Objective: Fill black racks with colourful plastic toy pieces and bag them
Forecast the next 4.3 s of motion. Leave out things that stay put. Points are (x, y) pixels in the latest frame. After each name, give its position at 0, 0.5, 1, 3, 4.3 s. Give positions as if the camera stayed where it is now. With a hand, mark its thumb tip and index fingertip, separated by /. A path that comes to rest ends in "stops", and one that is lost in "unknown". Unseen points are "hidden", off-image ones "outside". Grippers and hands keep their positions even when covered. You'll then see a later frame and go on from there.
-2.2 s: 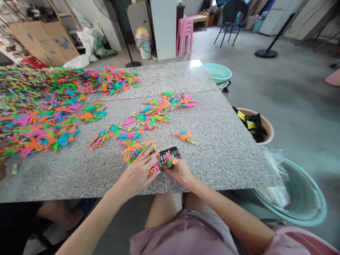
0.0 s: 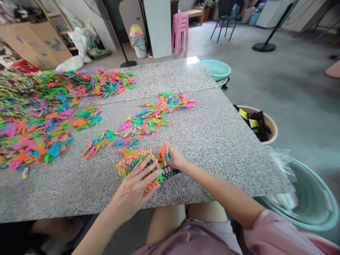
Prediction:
orange and blue toy piece bunch: (165, 154) (154, 153) (154, 152) hidden hidden
pink and green toy piece bunch: hidden hidden (181, 133) (161, 173) (161, 176)
left hand: (156, 182)/(163, 171) (162, 188)/(165, 173) (163, 185)/(164, 173) (164, 181)/(166, 165) (161, 181)/(165, 170)
right hand: (159, 161)/(160, 161) (156, 154)/(152, 153) (187, 128)/(181, 129) (165, 177)/(162, 171) (177, 131)/(175, 133)

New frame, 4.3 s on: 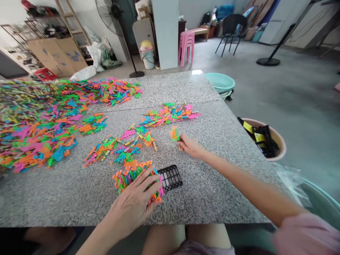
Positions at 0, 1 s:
orange and green toy piece bunch: (175, 135) (157, 163)
right hand: (178, 143)/(176, 144) (156, 166)/(155, 168)

